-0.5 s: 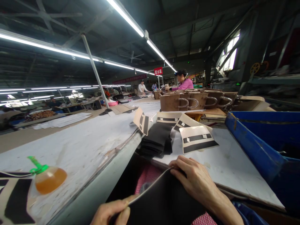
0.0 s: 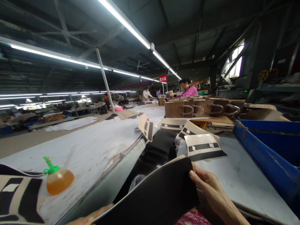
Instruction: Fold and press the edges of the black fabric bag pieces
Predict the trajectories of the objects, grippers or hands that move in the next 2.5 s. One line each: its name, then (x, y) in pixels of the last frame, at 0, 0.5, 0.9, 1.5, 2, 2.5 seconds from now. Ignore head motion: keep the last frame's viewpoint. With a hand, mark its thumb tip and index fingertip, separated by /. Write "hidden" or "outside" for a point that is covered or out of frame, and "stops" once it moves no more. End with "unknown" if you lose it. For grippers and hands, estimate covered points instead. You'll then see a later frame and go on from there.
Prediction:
black fabric bag piece with beige backing: (157, 195) (155, 188) (160, 188) (161, 191) (163, 192) (169, 194)
right hand: (187, 170)/(185, 182) (173, 172)/(181, 184) (171, 172)/(178, 184) (170, 166)/(176, 178) (171, 170)/(176, 182) (166, 178)/(169, 190)

